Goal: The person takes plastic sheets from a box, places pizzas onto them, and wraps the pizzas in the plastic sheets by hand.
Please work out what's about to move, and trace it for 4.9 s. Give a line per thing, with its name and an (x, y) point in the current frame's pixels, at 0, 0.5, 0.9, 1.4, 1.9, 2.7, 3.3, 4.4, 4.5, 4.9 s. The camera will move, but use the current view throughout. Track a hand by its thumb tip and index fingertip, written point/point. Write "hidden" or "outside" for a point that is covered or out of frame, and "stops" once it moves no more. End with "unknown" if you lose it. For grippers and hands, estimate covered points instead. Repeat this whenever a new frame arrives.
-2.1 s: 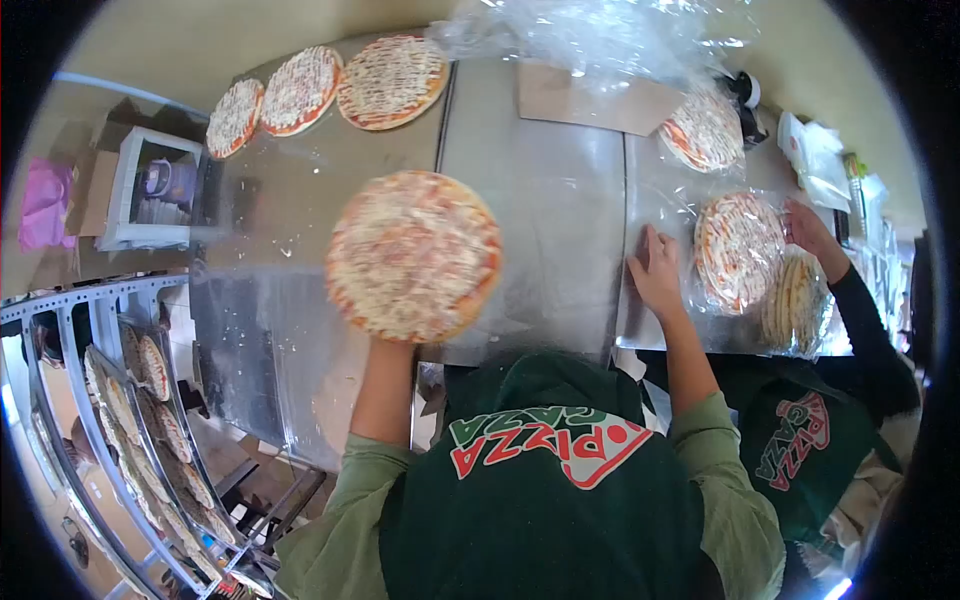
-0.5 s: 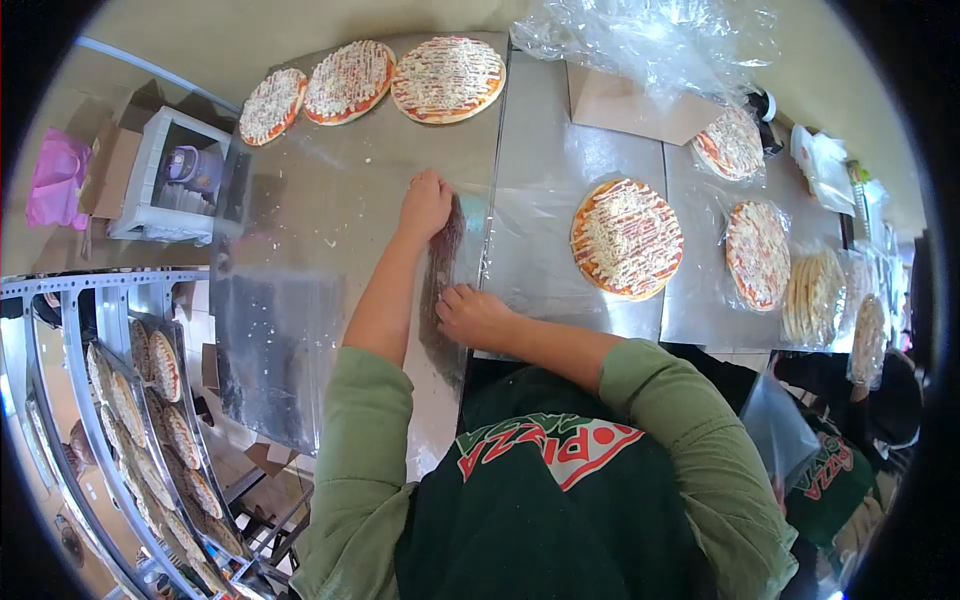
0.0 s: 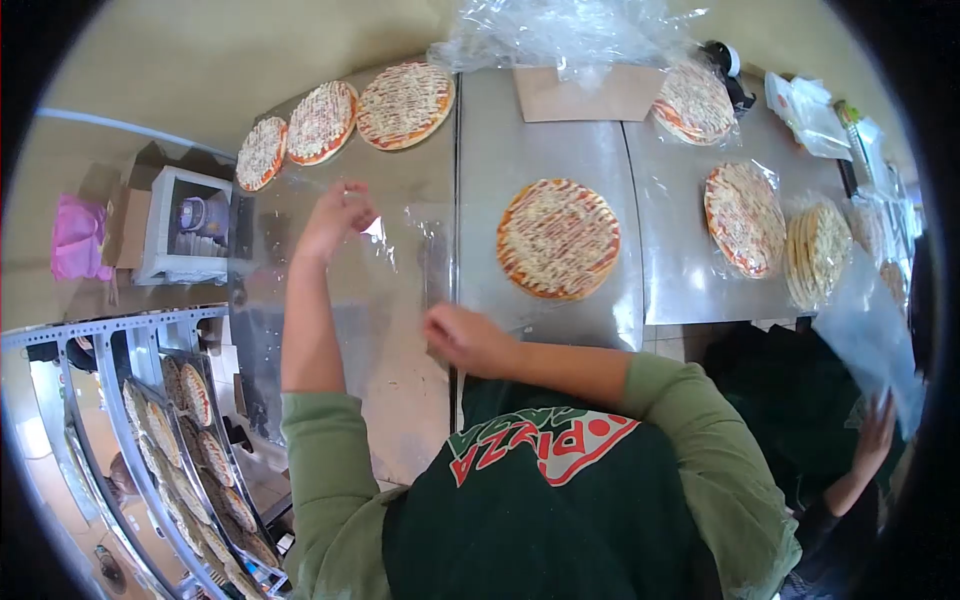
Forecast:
cheese pizza: (558, 238) (558, 238) (558, 238) (558, 238) (558, 238) (557, 241) (735, 114) (694, 91) stops
clear plastic sheet: (480, 255) (568, 251) (584, 252) (596, 253) (567, 248) (546, 249) (725, 120) (695, 96) stops
left hand: (364, 199)/(365, 192) (579, 234)/(579, 200) (655, 235)/(659, 191) (667, 207)/(671, 137) (576, 208)/(574, 173) (491, 247)/(493, 247) (716, 96)/(686, 75) outside outside (538, 43)/(525, 12)
right hand: (432, 335)/(434, 326) (640, 274)/(634, 276) (675, 251)/(684, 240) (694, 248)/(688, 248) (590, 290)/(582, 263) (600, 221)/(604, 217) (775, 126)/(769, 123) outside outside (580, 50)/(589, 30)

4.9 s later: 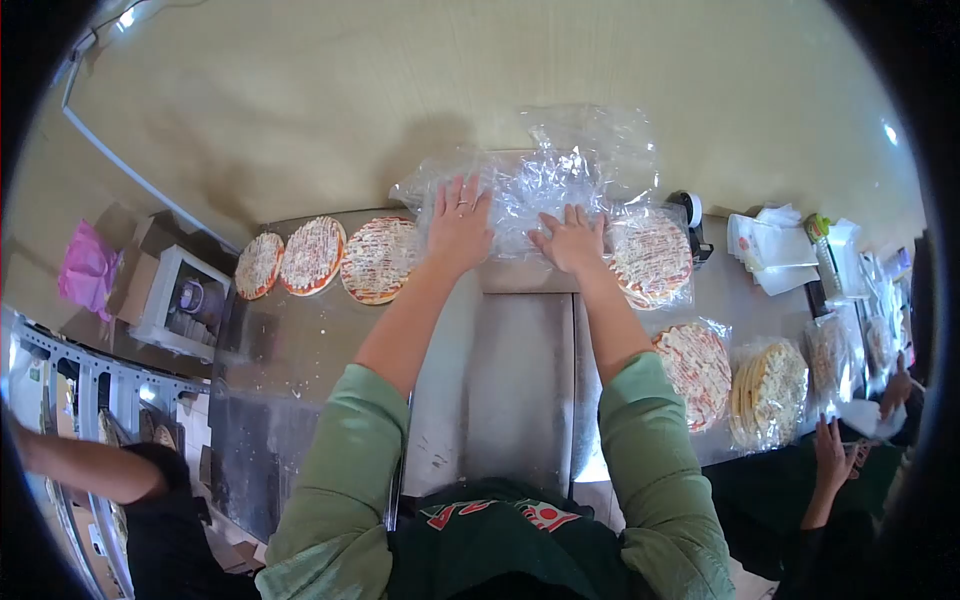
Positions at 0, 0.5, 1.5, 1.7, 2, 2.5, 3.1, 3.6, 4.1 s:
clear plastic sheet: hidden (453, 203) (451, 366) (456, 382) (446, 379) (444, 345) (496, 421) (479, 433) (509, 434)
left hand: (493, 231)/(486, 198) (470, 217)/(466, 216) (448, 318)/(428, 307) (386, 318)/(392, 324) (376, 322)/(385, 329) (429, 375)/(432, 377) (390, 399)/(407, 431) (355, 405)/(357, 411) (512, 431)/(509, 378)
right hand: (533, 235)/(547, 209) (539, 222)/(539, 209) (496, 349)/(478, 338) (518, 359)/(503, 349) (455, 371)/(449, 362) (477, 376)/(471, 368) (584, 366)/(584, 377) (613, 374)/(616, 375) (655, 395)/(660, 392)

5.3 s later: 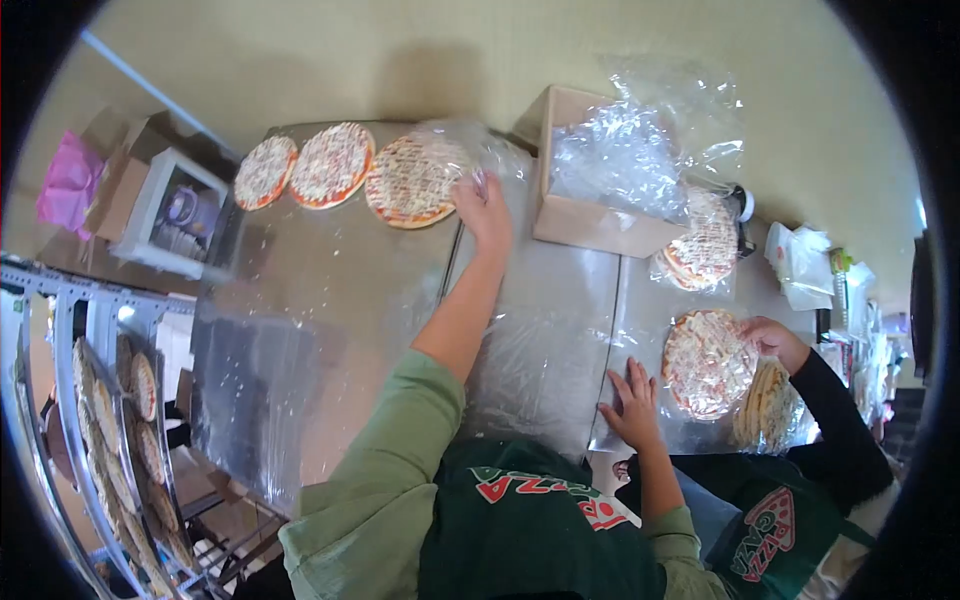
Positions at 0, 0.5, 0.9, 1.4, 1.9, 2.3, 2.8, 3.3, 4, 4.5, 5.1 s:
cheese pizza: (417, 180) (417, 180) (417, 180) (410, 199) (524, 353) (554, 370) stops
clear plastic sheet: (533, 372) (533, 372) (533, 372) (533, 372) (585, 389) (551, 380) (495, 365) (505, 365) (559, 375) stops
crumpled clear plastic sheet: (477, 153) (601, 139) hidden hidden hidden hidden hidden hidden hidden hidden hidden
left hand: (497, 179)/(490, 181) (617, 194)/(586, 187) (355, 231)/(398, 224) (369, 201)/(397, 175) (484, 330)/(521, 324) (506, 353)/(532, 349) (418, 384)/(399, 367) (434, 375)/(430, 352) (570, 428)/(580, 392) (535, 365)/(533, 347) (497, 355)/(486, 345)
right hand: (602, 409)/(614, 373) (603, 407)/(614, 373) (615, 405)/(624, 373) (668, 421)/(702, 403) (674, 413)/(677, 412) (675, 406)/(677, 392) (490, 413)/(492, 384) (539, 356)/(562, 321) (592, 318)/(605, 287) (558, 377)/(565, 347) (598, 386)/(622, 367)

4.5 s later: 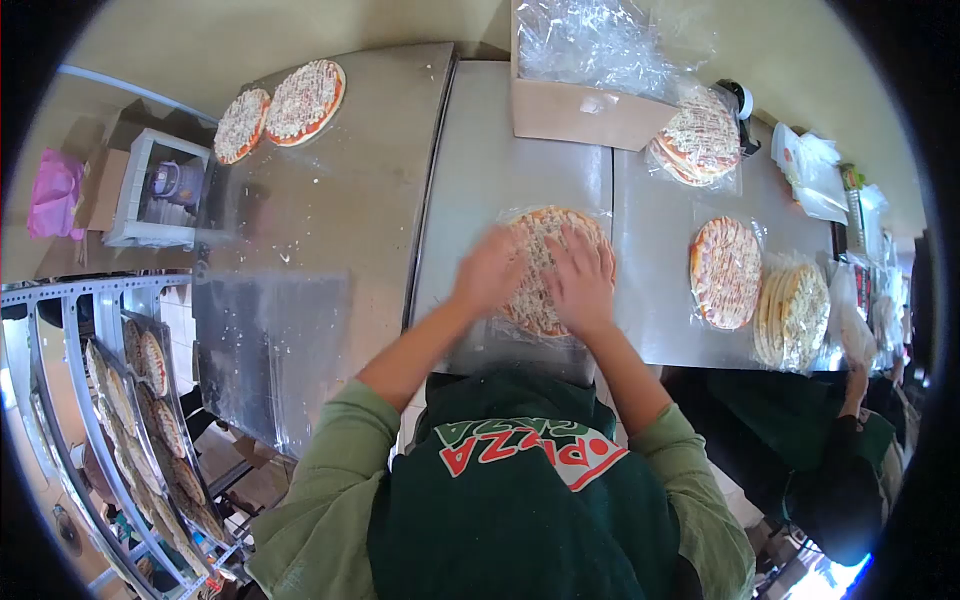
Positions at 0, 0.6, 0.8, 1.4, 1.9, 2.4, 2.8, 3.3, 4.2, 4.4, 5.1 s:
cheese pizza: (552, 271) (553, 271) (555, 268) (728, 139) (702, 124) stops
clear plastic sheet: (549, 276) (552, 278) (552, 274) (725, 142) (701, 128) stops
clear plastic sheet: hidden hidden hidden hidden (591, 4) outside (446, 7) (327, 116) (484, 204) (478, 215) (521, 297)
left hand: (526, 260)/(522, 241) (488, 258)/(477, 251) (502, 257)/(498, 261) (714, 162)/(727, 107) (654, 52)/(640, 30) (507, 11)/(499, 16) (489, 31)/(490, 27) (287, 150)/(318, 108) (403, 263)/(416, 270) (416, 267)/(420, 281) (464, 261)/(464, 289)
right hand: (553, 272)/(556, 237) (602, 286)/(626, 266) (596, 270)/(606, 257) (761, 158)/(758, 143) (761, 118)/(787, 120) (533, 54)/outside (529, 67)/(512, 21) (574, 61)/(565, 49) (565, 252)/(557, 241) (561, 249)/(559, 250) (581, 278)/(582, 287)

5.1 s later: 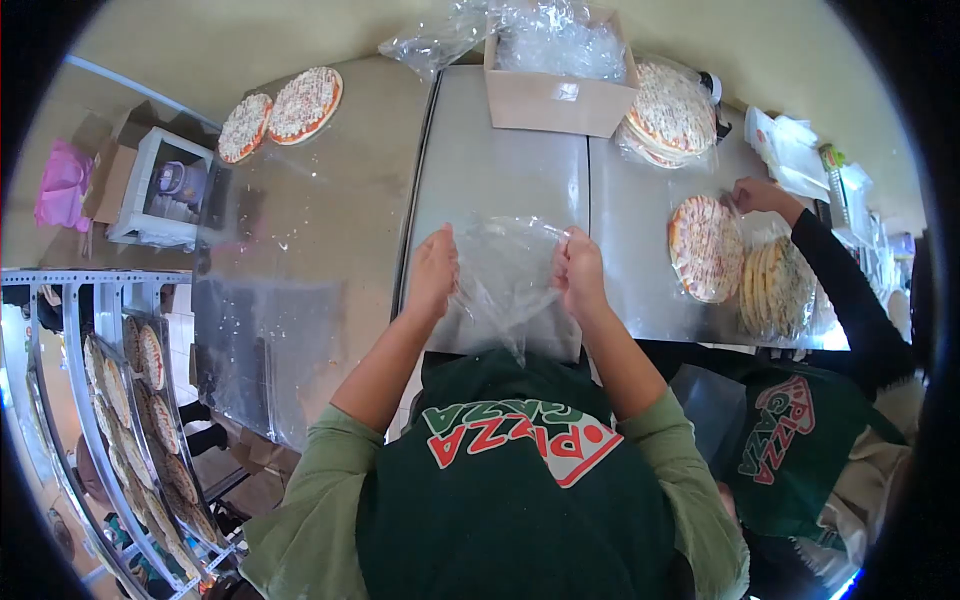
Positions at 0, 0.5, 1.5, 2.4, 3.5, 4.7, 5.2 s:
cheese pizza: (305, 105) (305, 105) (305, 105) (302, 102) (577, 262) (555, 265) (555, 265)
clear plastic sheet: (507, 277) (530, 262) (533, 272) (533, 272) (533, 272) (527, 256) (567, 282)
left hand: (448, 230)/(449, 256) (392, 243)/(398, 260) (534, 281)/(537, 230) (257, 152)/(293, 125) (555, 229)/(587, 232) (391, 155)/(393, 150) (570, 269)/(584, 230)
right hand: (558, 244)/(559, 251) (672, 235)/(666, 237) (591, 281)/(595, 229) (633, 281)/(648, 248) (663, 276)/(664, 258) (513, 296)/(520, 283) (619, 324)/(635, 318)

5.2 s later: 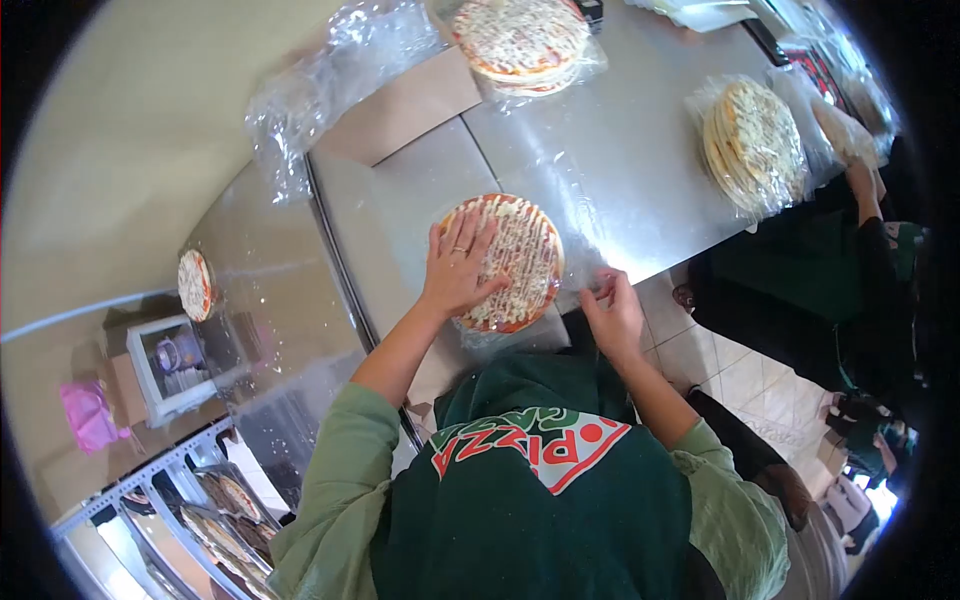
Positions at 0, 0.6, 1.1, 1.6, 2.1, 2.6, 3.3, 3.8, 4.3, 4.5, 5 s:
cheese pizza: (498, 262) (498, 262) (498, 262) (498, 262) (494, 263) (543, 34) (511, 14) stops
clear plastic sheet: (528, 262) (556, 252) (539, 262) (500, 266) (495, 269) (544, 44) (513, 19) stops
clear plastic sheet: (293, 127) (293, 127) (293, 127) (293, 127) (293, 127) (293, 127) (293, 127) (279, 173) (305, 249) (390, 259) (477, 262)
left hand: (503, 268)/(495, 222) (599, 229)/(616, 161) (505, 278)/(498, 235) (499, 275)/(497, 232) (418, 276)/(424, 273) (419, 9)/(422, 6) (318, 179)/(247, 177) (245, 237)/(242, 210) (268, 331)/(259, 296) (342, 325)/(339, 293) (408, 319)/(411, 311)
right hand: (585, 294)/(601, 277) (661, 256)/(659, 245) (615, 252)/(618, 231) (503, 326)/(493, 300) (536, 236)/(543, 230) (616, 18)/(598, 6) (368, 42)/outside (354, 107)/(353, 83) (254, 233)/(234, 188) (400, 182)/(399, 144) (512, 176)/(508, 177)

